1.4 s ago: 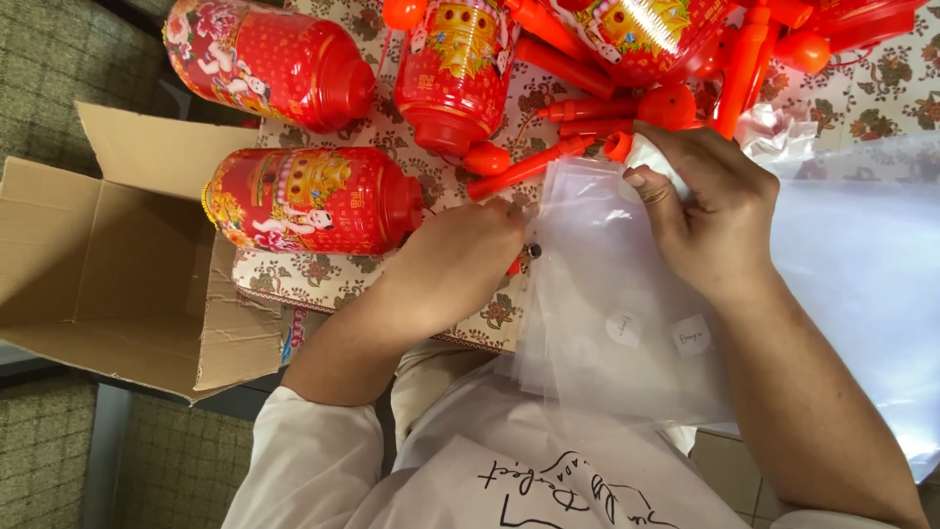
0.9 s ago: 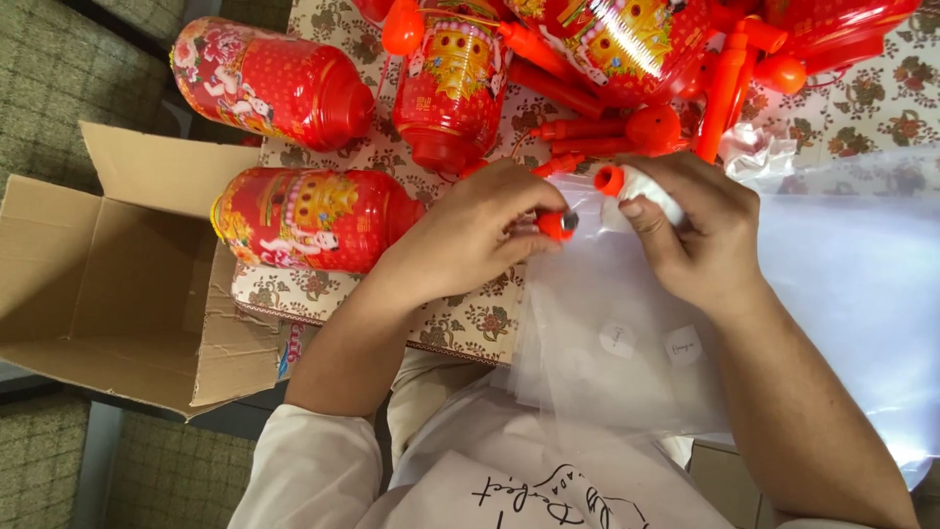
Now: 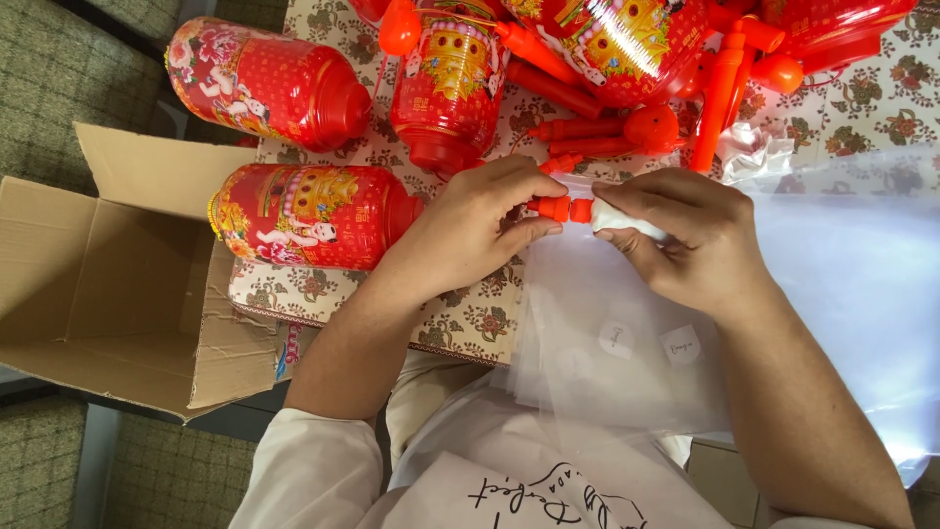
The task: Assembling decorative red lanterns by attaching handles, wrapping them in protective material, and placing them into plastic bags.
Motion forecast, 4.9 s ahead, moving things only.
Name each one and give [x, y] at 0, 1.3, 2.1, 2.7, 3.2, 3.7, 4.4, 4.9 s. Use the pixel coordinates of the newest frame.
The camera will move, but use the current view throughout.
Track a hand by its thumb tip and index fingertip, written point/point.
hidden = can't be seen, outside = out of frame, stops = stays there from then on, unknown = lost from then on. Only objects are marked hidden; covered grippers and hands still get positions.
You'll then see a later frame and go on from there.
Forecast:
red plastic handle tube: [585, 212] [608, 219] [619, 193] [627, 205] [629, 209] [631, 207] [625, 207] [624, 209]
white tissue: [623, 220] [638, 207] [620, 233] stops
left hand: [560, 227]/[560, 198] [571, 226]/[580, 198] [545, 206]/[538, 191] [559, 208]/[549, 194] [559, 213]/[551, 196] [561, 213]/[546, 194] [556, 213]/[547, 210] [555, 217]/[554, 200]
right hand: [599, 226]/[602, 195] [614, 207]/[616, 190] [614, 194]/[630, 149] [594, 233]/[631, 176] [597, 237]/[631, 183] [603, 220]/[622, 191] [590, 237]/[614, 197] [602, 225]/[614, 201]

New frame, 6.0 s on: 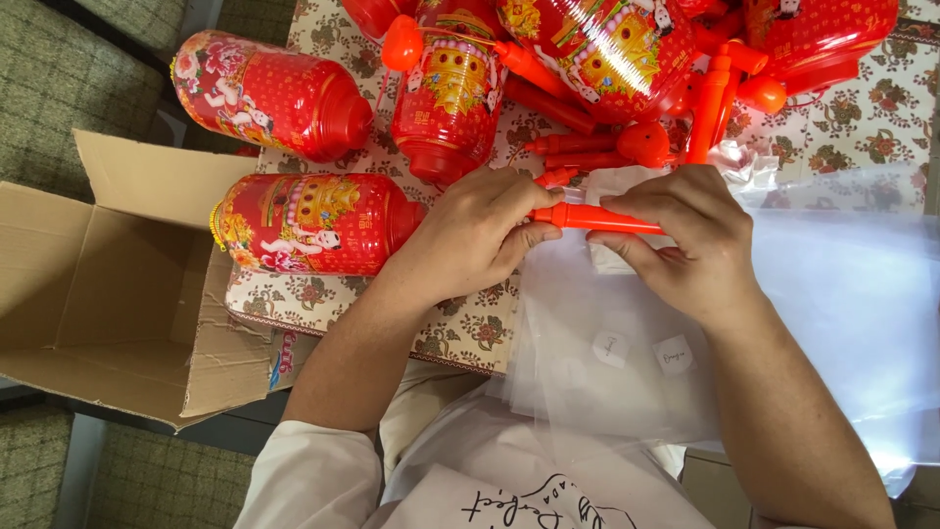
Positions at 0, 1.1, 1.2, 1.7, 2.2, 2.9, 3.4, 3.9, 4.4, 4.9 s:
red plastic handle tube: [617, 220] [613, 219] [613, 221] [623, 210] [625, 162] [586, 176] hidden hidden hidden [644, 192]
red plastic handle tip: [548, 215] [547, 216] [548, 218] [546, 212] [532, 187] [531, 191] [537, 220] hidden hidden hidden
white tissue: [613, 247] [613, 247] [613, 247] [613, 247] [613, 247] [673, 220] [581, 233] [594, 228] [594, 204] [570, 186]
left hand: [561, 231]/[550, 206] [562, 231]/[551, 213] [564, 233]/[552, 217] [556, 227]/[546, 216] [541, 198]/[524, 186] [544, 206]/[531, 183] [539, 214]/[537, 217] [563, 222]/[566, 191] [552, 202]/[561, 172] [529, 202]/[541, 153]
right hand: [592, 234]/[607, 206] [591, 231]/[601, 201] [591, 233]/[602, 205] [618, 225]/[625, 180] [622, 212]/[680, 163] [661, 213]/[704, 218] [601, 230]/[596, 228] [601, 232]/[609, 177] [616, 220]/[634, 140] [631, 198]/[656, 128]

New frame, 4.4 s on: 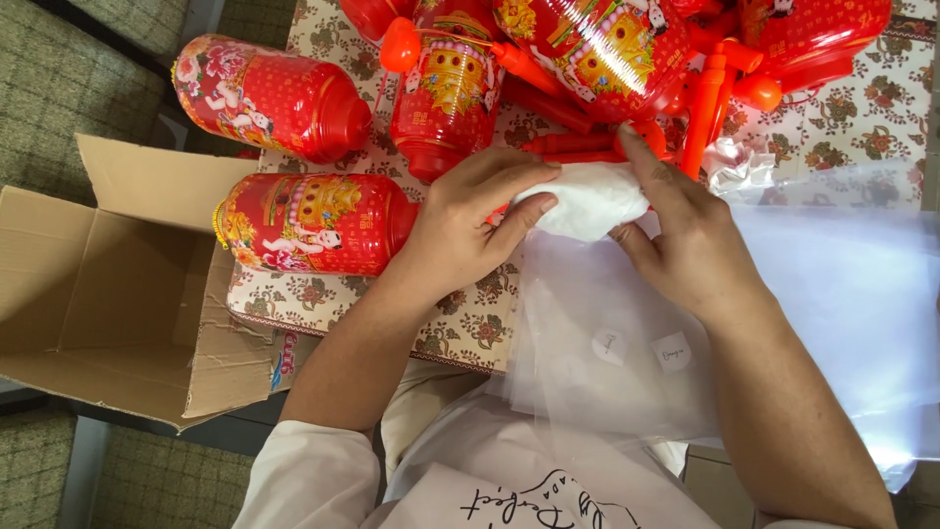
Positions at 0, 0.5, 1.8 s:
red plastic handle tube: hidden [639, 189] [617, 198]
white tissue: [587, 200] [564, 182] [558, 191]
left hand: [548, 199]/[556, 170] [525, 200]/[537, 151] [546, 201]/[549, 168]
right hand: [612, 217]/[629, 138] [627, 195]/[650, 125] [650, 185]/[611, 180]

